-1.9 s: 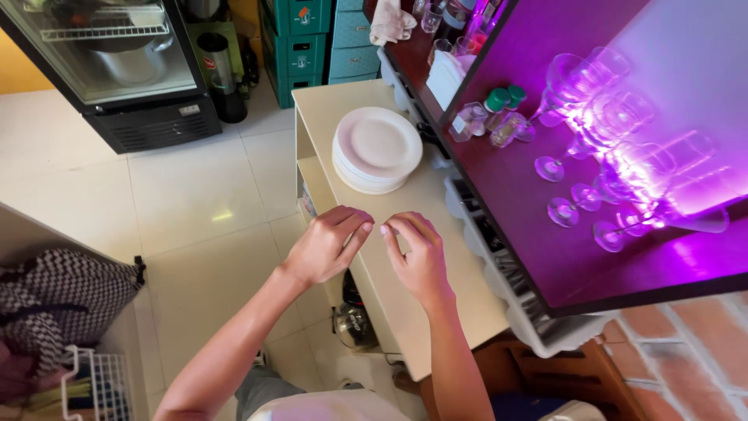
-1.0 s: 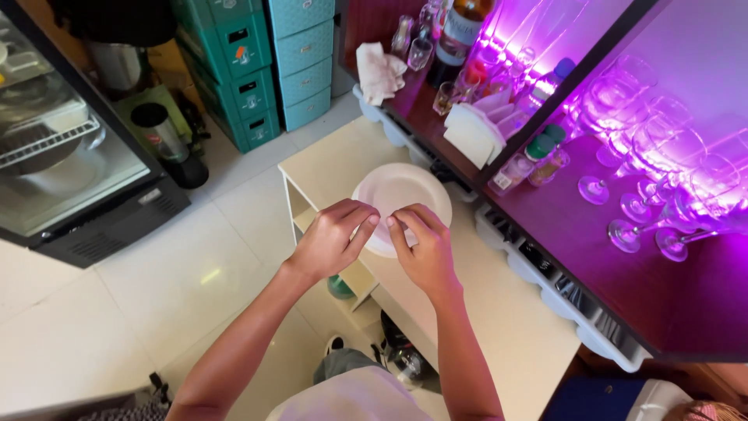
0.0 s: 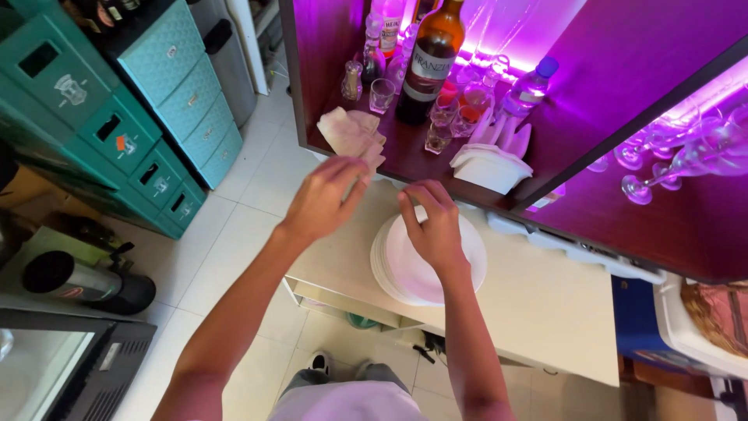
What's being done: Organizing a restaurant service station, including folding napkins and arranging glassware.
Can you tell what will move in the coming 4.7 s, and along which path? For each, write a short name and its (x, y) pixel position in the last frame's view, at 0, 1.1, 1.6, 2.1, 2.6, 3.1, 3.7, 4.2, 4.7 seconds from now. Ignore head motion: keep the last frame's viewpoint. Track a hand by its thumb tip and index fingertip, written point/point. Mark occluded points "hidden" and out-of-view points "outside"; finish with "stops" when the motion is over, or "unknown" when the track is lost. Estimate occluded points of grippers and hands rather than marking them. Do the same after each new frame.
crumpled beige cloth: (352, 134) (356, 127) (362, 157) (473, 227) (626, 317) (606, 344) (562, 328) (530, 323) (530, 323)
left hand: (364, 180)/(364, 170) (330, 151)/(344, 125) (342, 164)/(350, 136) (459, 223)/(483, 204) (637, 327)/(682, 316) (608, 341)/(646, 341) (562, 339)/(588, 332) (587, 336)/(598, 322) (599, 326)/(605, 313)
right hand: (402, 196)/(407, 196) (355, 163)/(355, 131) (372, 173)/(365, 138) (491, 255)/(498, 211) (670, 359)/(700, 326) (651, 374)/(668, 353) (580, 360)/(591, 339) (592, 349)/(615, 330) (610, 324)/(612, 315)

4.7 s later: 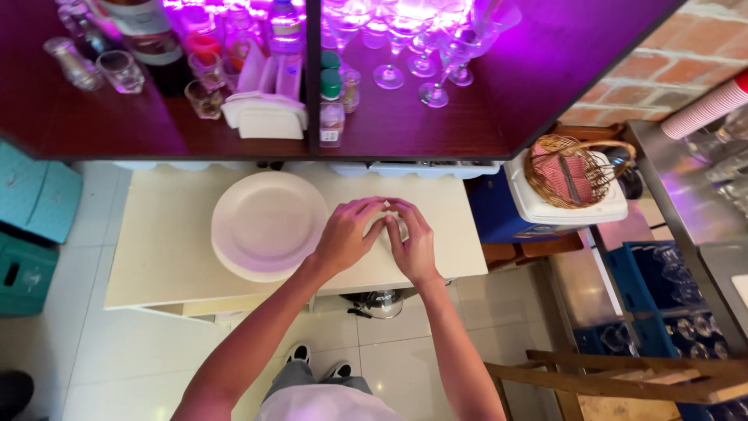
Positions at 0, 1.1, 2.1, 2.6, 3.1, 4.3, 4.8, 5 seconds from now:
holder full of white napkins: (265, 116) (265, 116) (257, 122) (252, 126) (247, 133) (350, 187) (437, 134) (447, 133)
left hand: (383, 222)/(384, 208) (189, 137)/(163, 106) (221, 139)/(202, 106) (212, 140)/(193, 106) (212, 147)/(202, 113) (317, 186)/(316, 142) (421, 161)/(419, 136) (435, 153)/(434, 135)
right hand: (389, 217)/(389, 208) (229, 144)/(240, 126) (258, 150)/(267, 130) (255, 150)/(268, 128) (245, 152)/(275, 125) (333, 214)/(359, 195) (431, 154)/(453, 146) (443, 150)/(462, 142)

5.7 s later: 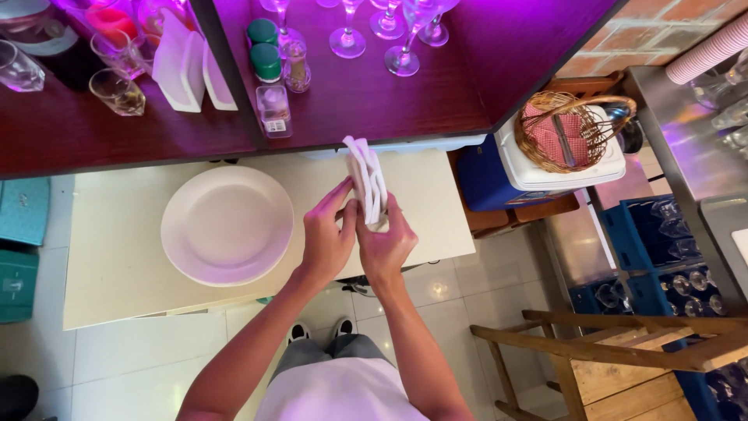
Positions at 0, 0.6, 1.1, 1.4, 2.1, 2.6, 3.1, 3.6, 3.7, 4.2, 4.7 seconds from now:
holder full of white napkins: (367, 181) (334, 211) (336, 209) (334, 209) (331, 207) stops
white holder with one napkin: (178, 68) (178, 68) (178, 68) (178, 68) (178, 68) (178, 68) (178, 68) (168, 64) (168, 64) (174, 67) (182, 96)
empty white napkin holder: (219, 77) (219, 77) (219, 77) (219, 77) (219, 77) (219, 77) (219, 77) (207, 64) (208, 64) (211, 66) (215, 95)
left hand: (352, 200)/(353, 176) (324, 229)/(325, 209) (326, 226)/(327, 208) (330, 235)/(330, 222) (171, 184)/(146, 161) (97, 150)/(59, 119) (109, 113)/(51, 69) (125, 94)/(48, 37) (130, 93)/(47, 36) (127, 84)/(76, 44) (139, 121)/(82, 84)
right hand: (358, 205)/(381, 186) (330, 233)/(346, 214) (330, 229)/(343, 214) (336, 235)/(353, 212) (198, 210)/(222, 156) (104, 149)/(133, 94) (116, 114)/(164, 74) (138, 90)/(181, 60) (143, 89)/(183, 58) (143, 79)/(175, 74) (141, 110)/(175, 103)

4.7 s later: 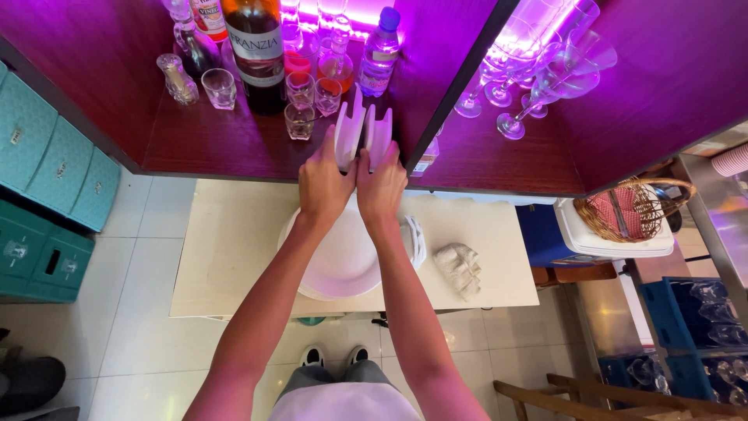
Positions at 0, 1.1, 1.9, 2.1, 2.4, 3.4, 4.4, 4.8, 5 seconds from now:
white holder with one napkin: (348, 133) (341, 142) (373, 198) (400, 213) (455, 233) (538, 244) (509, 249) stops
empty white napkin holder: (378, 137) (375, 148) (415, 200) (445, 212) (501, 234) (578, 246) (534, 250) stops
left hand: (360, 156)/(329, 122) (353, 169)/(328, 146) (410, 240)/(380, 210) (448, 259)/(419, 235) (516, 285)/(489, 265) (591, 273)/(573, 252) (542, 269)/(525, 257) stops
right hand: (363, 148)/(386, 146) (362, 164)/(381, 163) (427, 243)/(448, 222) (472, 265)/(491, 242) (546, 292)/(561, 270) (621, 271)/(635, 259) (559, 269)/(570, 258) (556, 269)/(567, 258) (553, 269)/(564, 258)

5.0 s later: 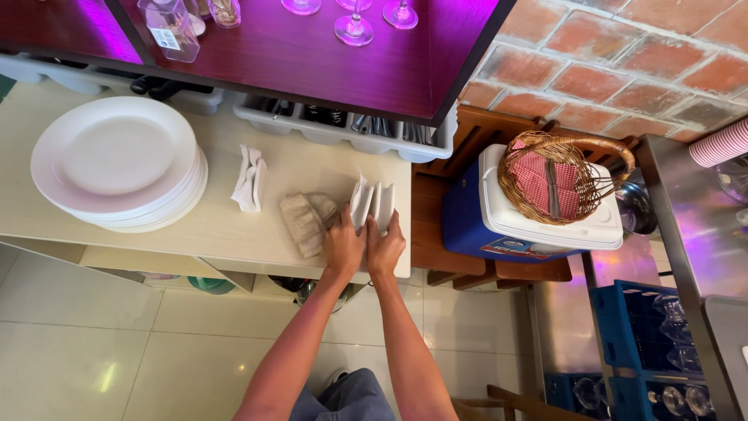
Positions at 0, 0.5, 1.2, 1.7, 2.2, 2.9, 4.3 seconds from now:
clear margarita glass: outside outside outside outside outside outside (329, 5)
left hand: (367, 222)/(346, 203) (367, 228)/(347, 207) (345, 226)/(332, 195) (334, 126)/(322, 92) (317, 21)/outside outside outside
right hand: (370, 216)/(391, 207) (370, 217)/(389, 207) (372, 216)/(396, 197) (371, 120)/(383, 98) (350, 26)/(369, 6) outside outside

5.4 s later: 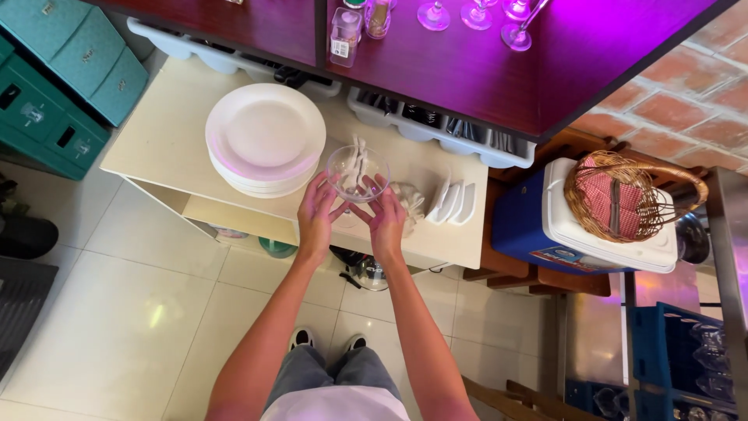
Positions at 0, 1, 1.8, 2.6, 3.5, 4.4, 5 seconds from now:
holder full of white napkins: (355, 164) (355, 164) (350, 149) (343, 126) (339, 116) hidden hidden
clear margarita glass: (356, 178) (342, 178) (339, 178) (343, 163) (347, 172) stops
left hand: (330, 191)/(327, 171) (315, 189)/(314, 169) (326, 198)/(326, 183) (331, 182)/(330, 169) (378, 158)/(387, 148) outside outside
right hand: (388, 190)/(376, 176) (377, 183)/(367, 173) (363, 160)/(354, 158) (366, 155)/(358, 150) (425, 140)/(412, 131) outside outside

